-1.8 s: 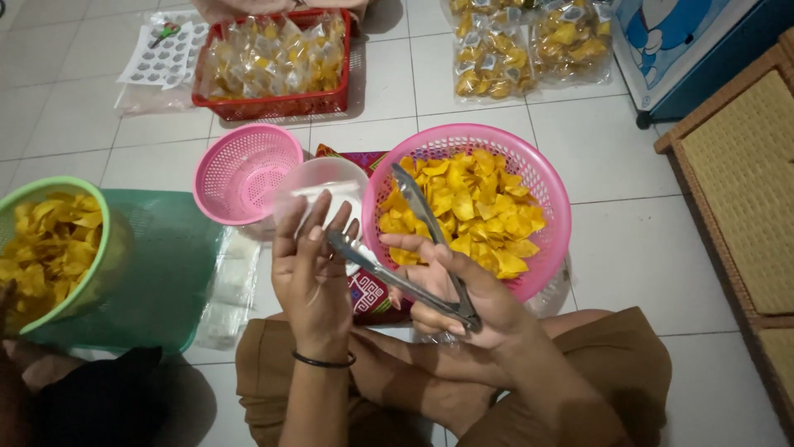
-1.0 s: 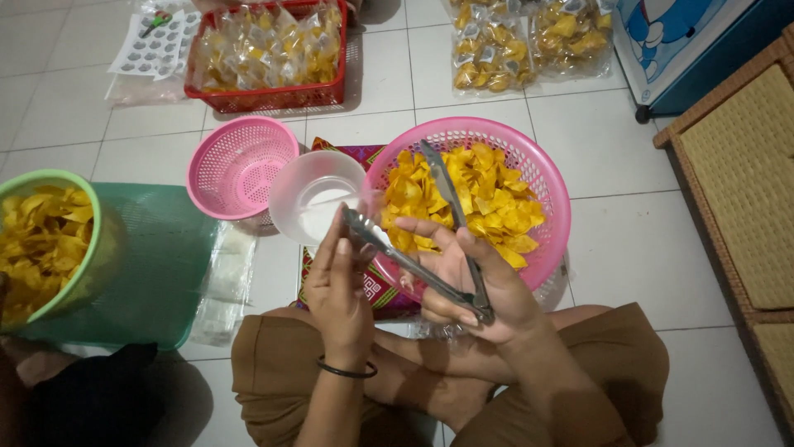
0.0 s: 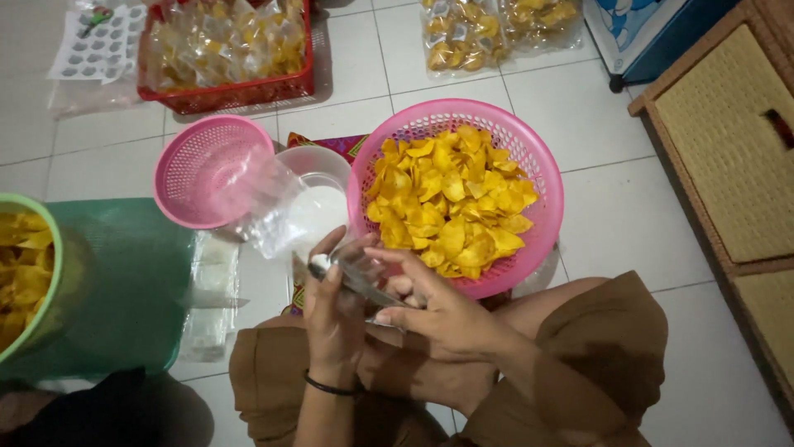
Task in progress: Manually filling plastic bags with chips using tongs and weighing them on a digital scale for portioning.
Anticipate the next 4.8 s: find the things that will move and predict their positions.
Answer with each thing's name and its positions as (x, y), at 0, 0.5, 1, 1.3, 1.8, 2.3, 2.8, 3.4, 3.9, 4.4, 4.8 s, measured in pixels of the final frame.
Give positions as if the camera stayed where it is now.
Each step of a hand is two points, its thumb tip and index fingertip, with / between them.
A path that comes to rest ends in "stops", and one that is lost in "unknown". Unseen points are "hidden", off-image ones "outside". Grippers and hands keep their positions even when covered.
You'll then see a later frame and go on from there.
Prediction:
metal tongs: (366, 286) (423, 293) (512, 260) (504, 249) (496, 238) (495, 241) (454, 267) (475, 246) (489, 264) (475, 274) (464, 284)
clear plastic bag: (283, 217) (342, 226) (329, 214) (327, 215) (336, 219) (333, 218) stops
yellow chip: hidden hidden hidden hidden hidden hidden hidden hidden hidden (423, 243) (404, 254)
left hand: (332, 270)/(335, 228) (343, 215)/(346, 214) (331, 202)/(332, 197) (321, 202)/(327, 195) (333, 203)/(338, 196) (329, 203)/(336, 192) (333, 205)/(340, 194) (336, 207)/(342, 195) (331, 205)/(335, 194) (333, 207)/(338, 193) (338, 208)/(341, 192)
right hand: (388, 318)/(368, 256) (428, 343)/(434, 284) (500, 290)/(535, 258) (495, 276)/(524, 235) (501, 260)/(503, 234) (507, 260)/(507, 236) (470, 284)/(468, 261) (472, 268)/(483, 233) (494, 289)/(501, 260) (481, 292)/(488, 281) (477, 309)/(477, 297)

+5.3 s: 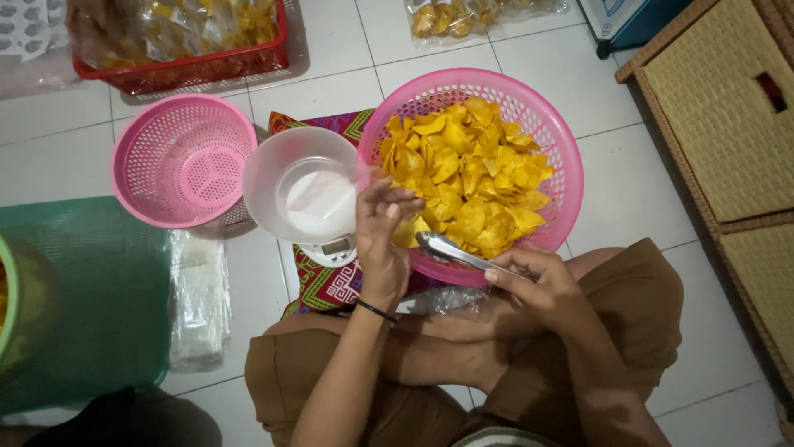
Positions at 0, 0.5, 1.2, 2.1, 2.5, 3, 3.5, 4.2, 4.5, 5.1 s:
metal tongs: (471, 258) (461, 257) (473, 246) (513, 257) (511, 253) (502, 269) (546, 242) (566, 233) (544, 268) (544, 230)
clear plastic bag: (352, 201) (381, 193) (405, 189) (463, 238) (477, 243) (489, 246) (473, 221) (493, 217) (498, 247) (382, 166)
yellow chip: (411, 232) (399, 217) (421, 197) hidden hidden hidden hidden hidden hidden hidden
left hand: (391, 204)/(383, 179) (414, 206)/(411, 184) (460, 238)/(464, 195) (471, 248)/(465, 198) (441, 232)/(433, 211) (472, 262)/(464, 230) (401, 210)/(370, 167) (444, 237)/(400, 178) (455, 248)/(454, 208) (373, 199)/(361, 183)
right hand: (490, 279)/(483, 272) (476, 277)/(471, 263) (482, 272)/(484, 237) (529, 272)/(540, 244) (527, 283)/(554, 242) (506, 288)/(518, 264) (569, 270)/(582, 242) (574, 260)/(599, 237) (552, 294)/(576, 269) (559, 247)/(579, 219)

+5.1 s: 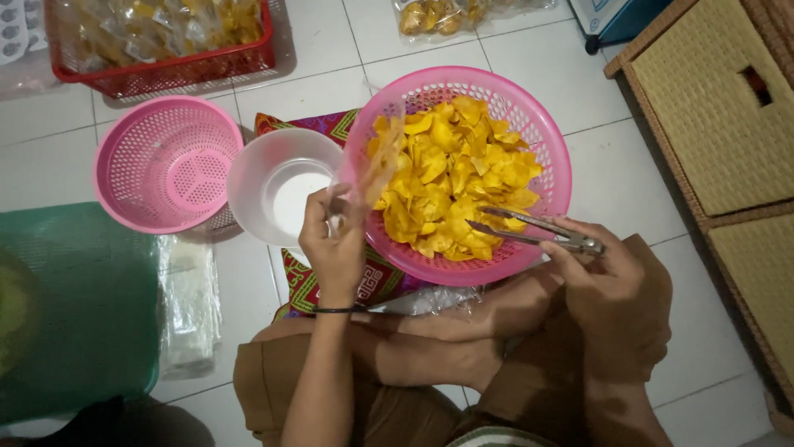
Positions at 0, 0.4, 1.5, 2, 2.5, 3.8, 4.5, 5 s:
metal tongs: (536, 231) (522, 229) (649, 209) (636, 210) (618, 219) (510, 227) (628, 233) (646, 235)
clear plastic bag: (372, 168) (381, 167) (457, 207) (460, 209) (320, 182) (309, 167) (403, 174) (463, 210)
yellow chip: hidden hidden hidden hidden hidden hidden (513, 193) (530, 179)
left hand: (364, 202)/(350, 186) (370, 200)/(359, 188) (414, 217)/(402, 199) (415, 219)/(402, 199) (372, 202)/(350, 178) (355, 200)/(342, 181) (408, 221)/(386, 192) (437, 239)/(418, 208)
right hand: (552, 248)/(571, 220) (527, 231)/(546, 220) (716, 235)/(697, 221) (715, 238)/(691, 215) (677, 235)/(673, 219) (508, 241)/(520, 222) (657, 264)/(691, 234) (735, 290)/(734, 245)

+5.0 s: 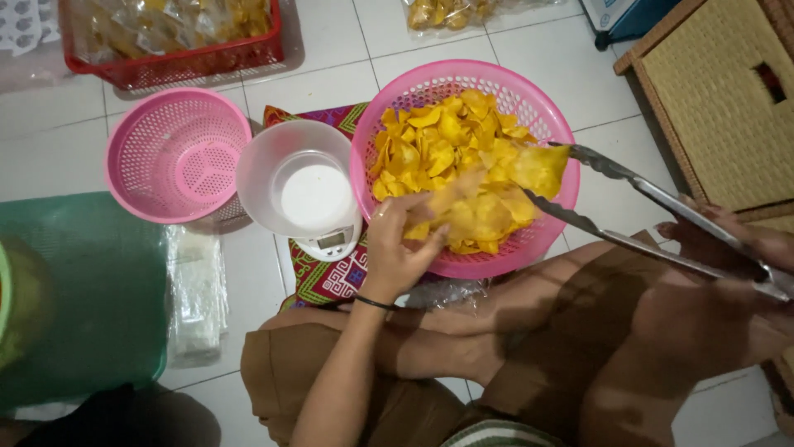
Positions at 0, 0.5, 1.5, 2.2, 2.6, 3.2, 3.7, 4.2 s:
metal tongs: (658, 226) (660, 225) (517, 210) (518, 218) (516, 222) (672, 221) stops
clear plastic bag: (471, 201) (469, 199) (325, 157) (329, 158) (331, 158) (459, 197) (467, 214) (467, 214)
left hand: (444, 229)/(426, 198) (442, 226)/(425, 194) (372, 189)/(355, 167) (375, 189)/(358, 167) (376, 191)/(358, 171) (432, 222)/(412, 193) (445, 229)/(429, 196) (445, 227)/(429, 194)
right hand: (749, 281)/(748, 237) (737, 282)/(761, 238) (514, 220)/(529, 202) (514, 222)/(523, 208) (518, 226)/(527, 212) (753, 258)/(747, 236) (767, 268)/(762, 241) (764, 267)/(760, 245)

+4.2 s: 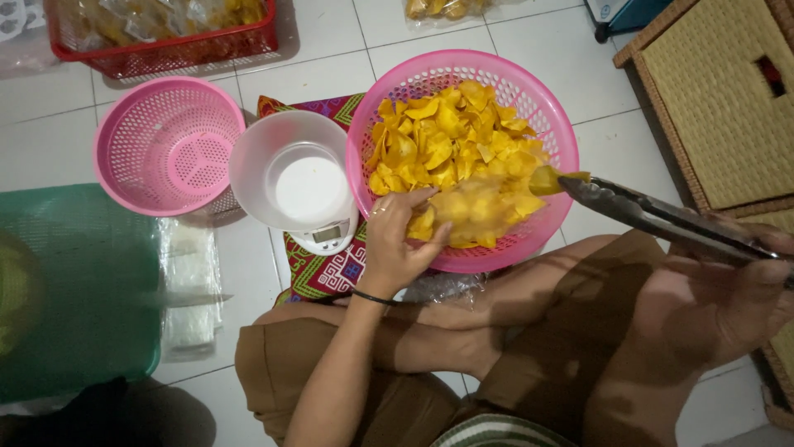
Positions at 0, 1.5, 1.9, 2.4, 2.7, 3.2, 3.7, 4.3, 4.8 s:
metal tongs: (676, 223) (659, 213) (567, 199) (469, 203) (483, 208) (539, 199) (652, 195) (637, 181) (592, 194)
clear plastic bag: (469, 211) (312, 161) (277, 142) (309, 132) (318, 141) (396, 153) (461, 177) (465, 179) (357, 148)
left hand: (447, 224)/(431, 191) (318, 195)/(340, 138) (330, 184)/(316, 140) (362, 185)/(339, 148) (375, 185)/(343, 145) (426, 211)/(399, 171) (439, 234)/(435, 187) (443, 238)/(443, 191) (405, 201)/(370, 168)
right hand: (771, 267)/(768, 245) (726, 245)/(744, 219) (600, 222)/(609, 198) (471, 209)/(481, 195) (486, 211)/(496, 201) (577, 201)/(584, 192) (728, 220)/(727, 203) (700, 210)/(719, 187) (633, 217)/(636, 197)

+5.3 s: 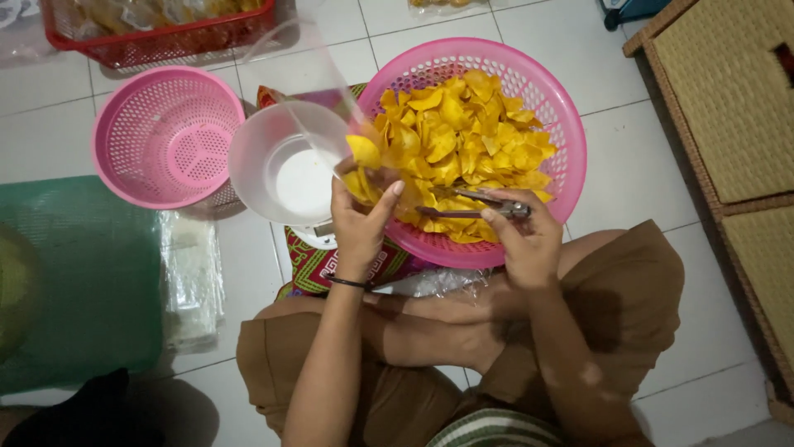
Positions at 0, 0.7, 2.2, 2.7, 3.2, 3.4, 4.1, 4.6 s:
metal tongs: (476, 205) (506, 198) (645, 151) (548, 218) (549, 221) (550, 221) (664, 208) (656, 203)
clear plastic bag: (333, 124) (347, 124) (454, 156) (395, 133) (402, 133) (403, 131) (463, 163) (475, 191)
left hand: (400, 188)/(362, 161) (407, 188)/(377, 164) (439, 222)/(429, 182) (419, 203)/(398, 169) (422, 203)/(401, 168) (423, 203)/(401, 167) (440, 216)/(430, 180) (448, 228)/(441, 187)
right hand: (480, 214)/(491, 197) (519, 199)/(530, 192) (712, 193)/(722, 165) (559, 234)/(561, 203) (556, 240)/(558, 208) (556, 241)/(558, 211) (701, 244)/(730, 230) (706, 259)/(745, 233)

